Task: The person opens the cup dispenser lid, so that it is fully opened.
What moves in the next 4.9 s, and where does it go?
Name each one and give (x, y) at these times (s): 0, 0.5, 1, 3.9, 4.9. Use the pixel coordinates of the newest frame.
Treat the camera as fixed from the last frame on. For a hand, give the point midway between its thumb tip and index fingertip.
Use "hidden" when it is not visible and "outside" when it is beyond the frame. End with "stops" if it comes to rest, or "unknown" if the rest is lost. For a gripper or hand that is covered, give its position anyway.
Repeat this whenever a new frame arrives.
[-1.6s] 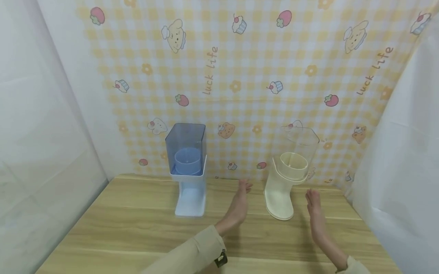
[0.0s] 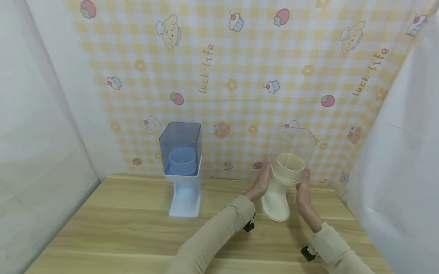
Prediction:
cream cup dispenser stand: (281, 185) (281, 186) (281, 191) (246, 232) (246, 230)
clear dispenser lid: (293, 151) (293, 152) (294, 156) (254, 195) (254, 194)
left hand: (267, 160) (271, 163) (273, 174) (226, 213) (237, 216)
right hand: (304, 167) (303, 167) (301, 169) (277, 179) (262, 185)

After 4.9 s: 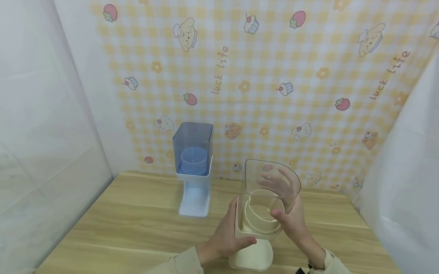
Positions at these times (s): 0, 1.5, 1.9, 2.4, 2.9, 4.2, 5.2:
clear dispenser lid: (268, 196) (268, 195) (270, 195) (270, 196) (273, 197) (270, 192) (306, 178)
right hand: (275, 187) (276, 185) (277, 184) (278, 186) (280, 189) (277, 180) (318, 178)

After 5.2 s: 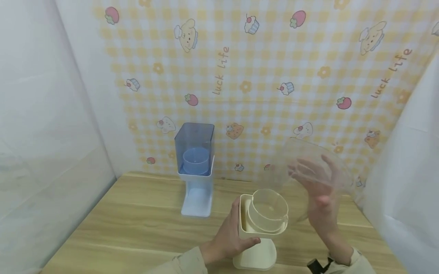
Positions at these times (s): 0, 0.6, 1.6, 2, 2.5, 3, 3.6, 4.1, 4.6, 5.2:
clear dispenser lid: (307, 177) (336, 172) (328, 194) (325, 195) (326, 198) stops
left hand: (251, 217) (252, 218) (251, 218) (251, 217) (250, 217) (251, 217) (235, 209) (244, 224) (244, 220) (237, 191)
right hand: (320, 176) (351, 170) (335, 193) (335, 196) (336, 204) (351, 196) (313, 175) (277, 176) (274, 180) (282, 195)

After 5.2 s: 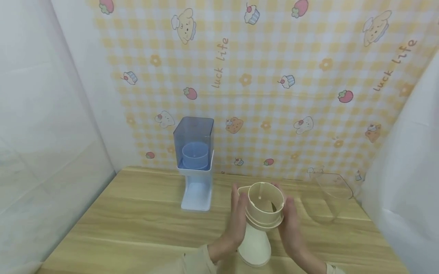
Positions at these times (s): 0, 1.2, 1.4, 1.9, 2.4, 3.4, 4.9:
cream cup dispenser stand: (259, 225) (264, 212) (267, 211) (278, 201) (283, 190) stops
left hand: (236, 186) (245, 175) (248, 174) (261, 165) (268, 157) (262, 165) (192, 207)
right hand: (281, 190) (286, 186) (289, 185) (299, 177) (304, 170) (319, 172) (290, 202)

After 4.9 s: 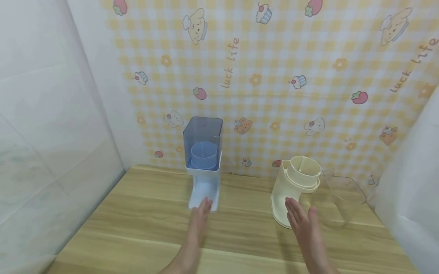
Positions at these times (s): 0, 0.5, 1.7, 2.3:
left hand: (200, 206) (160, 183) (182, 151) (185, 151)
right hand: (301, 205) (265, 185) (226, 152) (222, 153)

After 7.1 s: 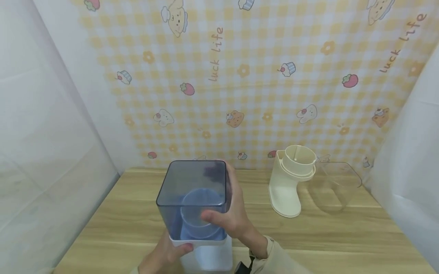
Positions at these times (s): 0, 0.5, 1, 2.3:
translucent blue dispenser lid: (195, 199) (191, 202) (193, 207) (216, 175)
right hand: (205, 183) (203, 196) (206, 201) (229, 162)

